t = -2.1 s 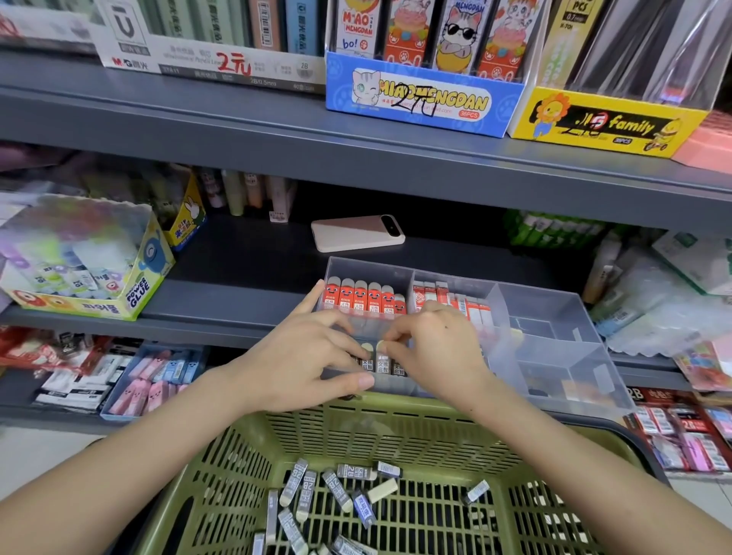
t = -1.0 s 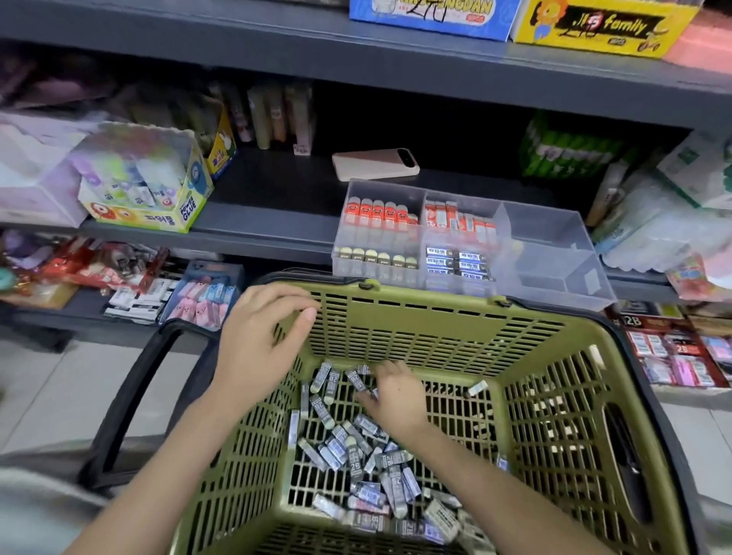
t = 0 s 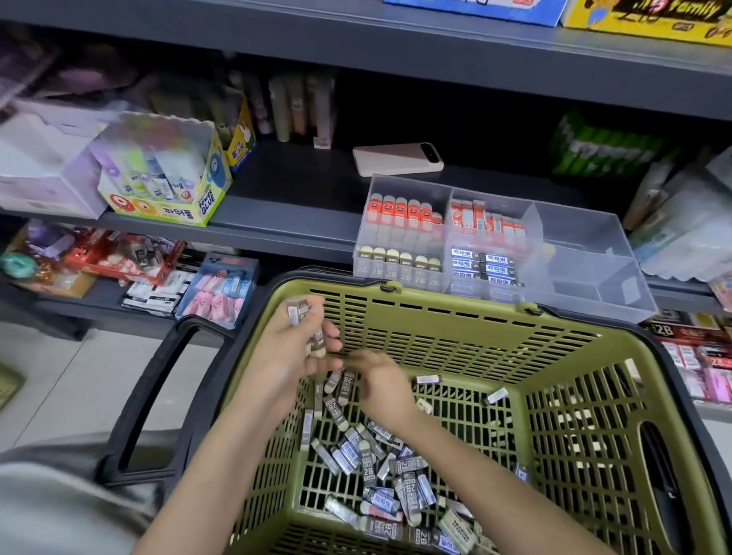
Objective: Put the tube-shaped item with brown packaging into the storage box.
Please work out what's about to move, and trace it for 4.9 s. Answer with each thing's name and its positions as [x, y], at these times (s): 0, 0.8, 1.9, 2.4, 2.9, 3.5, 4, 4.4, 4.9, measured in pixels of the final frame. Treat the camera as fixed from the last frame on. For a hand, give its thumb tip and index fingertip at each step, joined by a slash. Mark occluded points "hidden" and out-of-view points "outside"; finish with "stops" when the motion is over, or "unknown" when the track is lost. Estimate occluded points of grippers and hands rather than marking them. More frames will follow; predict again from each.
brown 2B eraser stick: hidden hidden hidden hidden [378, 349] [385, 236] [364, 252] stops
brown 2B eraser stick: hidden hidden hidden hidden hidden hidden hidden [328, 240] [399, 201]
bunch of brown erasers: [307, 325] [329, 335] [285, 327] [334, 345] [330, 323] [307, 235] [300, 239] [299, 238] [316, 250]
left hand: [321, 306]/[330, 303] [365, 325]/[353, 318] [293, 283]/[306, 276] [381, 332]/[357, 324] [368, 306]/[339, 290] [328, 202]/[310, 205] [318, 210]/[308, 209] [325, 207]/[311, 203] [337, 220]/[335, 212]
right hand: [369, 379]/[343, 359] [328, 358]/[341, 344] [332, 406]/[341, 403] [359, 366]/[354, 368] [355, 378]/[378, 330] [373, 227]/[376, 226] [368, 252]/[372, 250] [318, 240]/[332, 237] [412, 197]/[419, 189]

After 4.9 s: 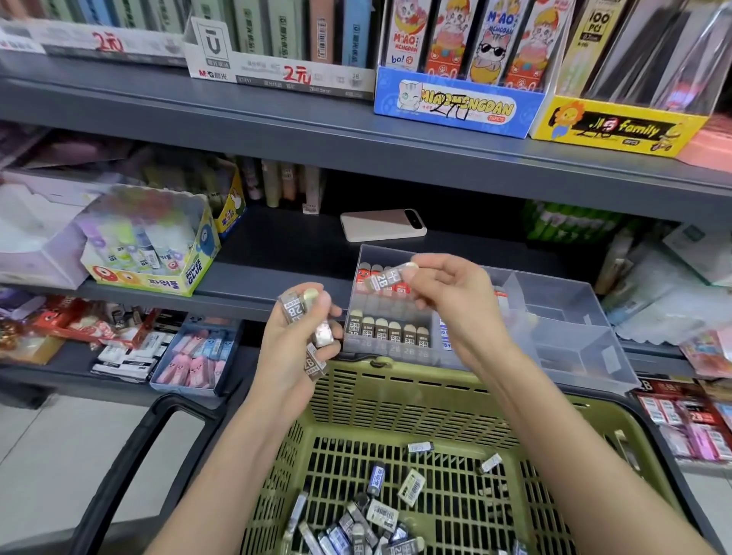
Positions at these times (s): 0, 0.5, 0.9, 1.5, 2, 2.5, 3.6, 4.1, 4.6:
brown 2B eraser stick: [388, 278] [368, 321] stops
brown 2B eraser stick: hidden [304, 309] [309, 310] [384, 288] [382, 326] hidden [383, 326] stops
brown 2B eraser stick: hidden hidden hidden [323, 321] [314, 312] [334, 328] [396, 327] stops
left hand: [328, 299]/[326, 290] [295, 287]/[312, 288] [302, 289]/[313, 286] [311, 289]/[332, 297] [305, 283]/[320, 293] [321, 290]/[334, 316] [298, 293]/[319, 298] [295, 291]/[320, 295] [284, 286]/[313, 289]
right hand: [401, 275]/[407, 267] [370, 320]/[373, 311] [371, 322]/[370, 300] [386, 274]/[389, 272] [386, 319]/[384, 318] [341, 324]/[346, 319] [407, 311]/[398, 308] [400, 317]/[381, 303] [305, 349]/[316, 346]

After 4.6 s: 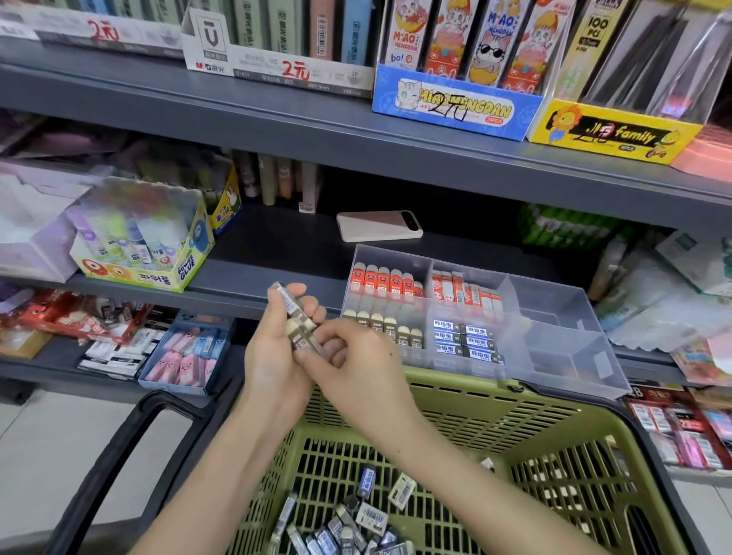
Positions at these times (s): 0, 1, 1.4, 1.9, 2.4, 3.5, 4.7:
brown 2B eraser stick: [304, 341] [416, 331] hidden hidden hidden [420, 339] [420, 339]
brown 2B eraser stick: [289, 303] [316, 310] [348, 300] [378, 312] [405, 311] [402, 327] [405, 330]
left hand: [277, 284]/[307, 288] [317, 298]/[313, 273] [355, 313]/[340, 282] [363, 325]/[354, 306] [366, 323]/[370, 321] [368, 349]/[359, 336] [361, 354]/[358, 335]
right hand: [297, 347]/[308, 345] [406, 322]/[414, 313] [361, 298]/[356, 289] [379, 321]/[385, 308] [393, 310]/[402, 294] [390, 324]/[400, 313] [432, 388]/[428, 381]

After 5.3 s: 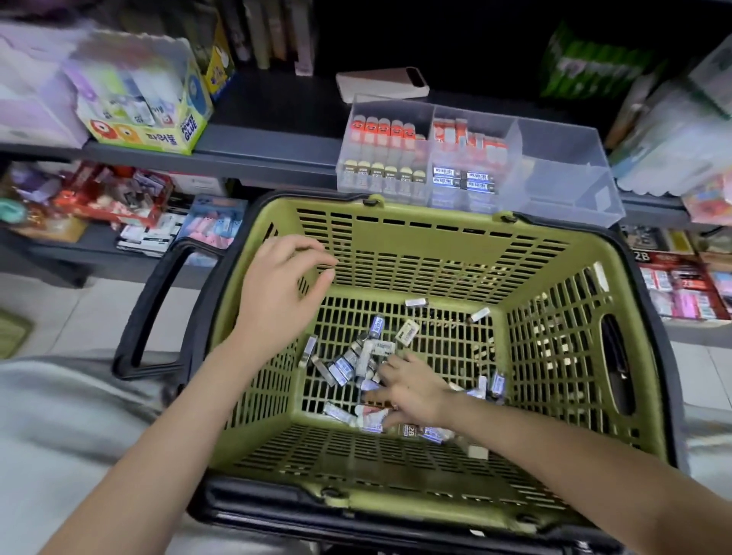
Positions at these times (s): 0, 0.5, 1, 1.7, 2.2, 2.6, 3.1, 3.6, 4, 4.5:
red and white eraser stick: [368, 410] [372, 411] [380, 374] [325, 276] [300, 261] [303, 273] [328, 282] [277, 241] [294, 267] hidden
bunch of brown erasers: hidden hidden hidden hidden hidden [364, 327] [341, 308] [286, 270] [304, 301] [353, 309]
left hand: [328, 273]/[332, 264] [331, 273]/[336, 266] [349, 303]/[356, 296] [340, 287]/[350, 280] [330, 256]/[324, 257] [333, 267]/[325, 268] [372, 287]/[370, 296] [318, 245]/[305, 246] [336, 269]/[323, 274] [379, 293]/[372, 290]
right hand: [381, 422]/[361, 389] [379, 434]/[380, 410] [376, 380]/[385, 385] [381, 328]/[369, 315] [342, 354]/[363, 340] [352, 331]/[368, 345] [335, 318]/[335, 311] [308, 359]/[347, 344] [346, 351]/[350, 356] [399, 301]/[393, 311]

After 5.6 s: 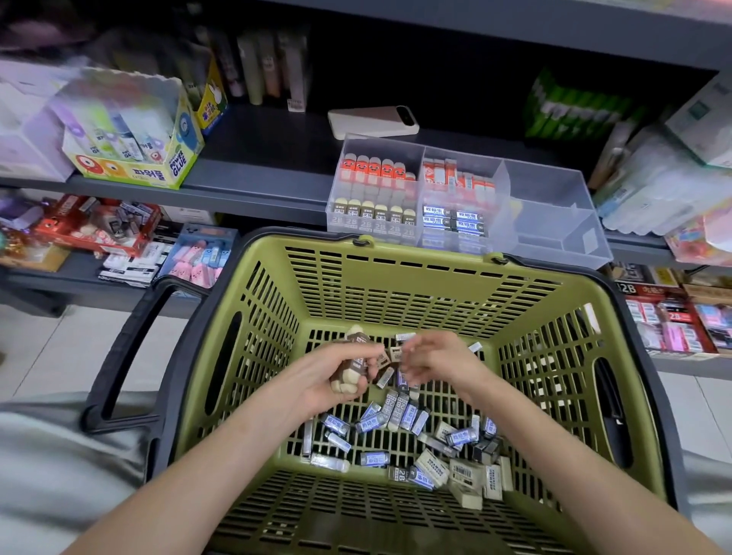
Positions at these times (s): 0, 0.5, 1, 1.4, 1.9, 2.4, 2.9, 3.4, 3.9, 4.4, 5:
bunch of brown erasers: [351, 363] [352, 371] [361, 373] [356, 359] [350, 345] [347, 343] [344, 326] [291, 213] [271, 194] [271, 197] [277, 198]
brown 2B eraser stick: hidden hidden hidden hidden hidden hidden hidden [392, 192] [340, 207] [337, 201] [331, 191]
brown 2B eraser stick: hidden hidden hidden hidden hidden [395, 378] [394, 321] [334, 214] [303, 187] [307, 189] [382, 209]
left hand: [390, 358]/[383, 359] [388, 360]/[380, 362] [393, 371]/[386, 367] [386, 359]/[384, 351] [380, 336]/[374, 330] [381, 335]/[368, 328] [377, 323]/[370, 309] [318, 191]/[314, 191] [279, 167]/[281, 169] [291, 173]/[291, 171] [294, 179]/[297, 173]
right hand: [402, 362]/[399, 357] [404, 375]/[419, 384] [394, 366]/[384, 363] [364, 400]/[402, 410] [376, 390]/[401, 400] [377, 380]/[398, 389] [367, 338]/[365, 309] [395, 162]/[404, 202] [342, 192]/[339, 196] [309, 184]/[320, 209] [383, 185]/[376, 187]

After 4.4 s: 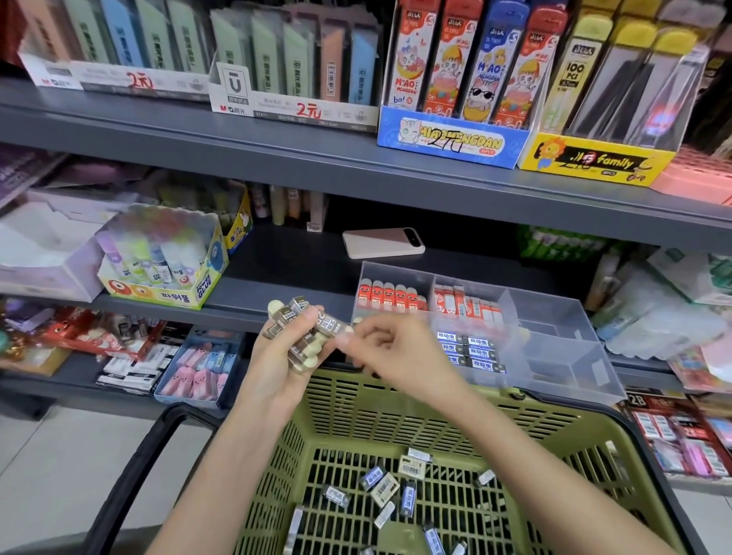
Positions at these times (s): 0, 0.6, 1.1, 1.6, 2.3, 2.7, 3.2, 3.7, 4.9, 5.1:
bunch of brown erasers: [296, 334] [302, 337] [303, 336] [312, 346] [307, 341] [311, 340] [312, 344] [321, 345] [310, 361] [313, 364]
brown 2B eraser stick: [331, 326] [396, 334] [370, 335] [370, 336] [369, 337] [369, 337] [369, 337] [369, 337] [369, 337] hidden
brown 2B eraser stick: hidden hidden hidden [337, 338] [400, 334] [384, 335] hidden hidden [385, 337] hidden
brown 2B eraser stick: hidden hidden hidden hidden hidden [325, 334] [332, 339] [353, 350] [398, 339] hidden
left hand: [318, 314]/[316, 308] [320, 319]/[323, 313] [323, 319]/[323, 312] [337, 324]/[349, 321] [325, 319]/[329, 321] [325, 316]/[331, 320] [327, 316]/[343, 321] [321, 311]/[348, 328] [339, 325]/[343, 325] [343, 325]/[340, 336]
right hand: [336, 330]/[345, 352] [399, 315]/[392, 315] [380, 326]/[372, 323] [336, 312]/[330, 313] [391, 323]/[407, 338] [382, 327]/[395, 327] [348, 313]/[346, 305] [352, 354]/[335, 338] [396, 314]/[396, 309] [343, 317]/[341, 319]

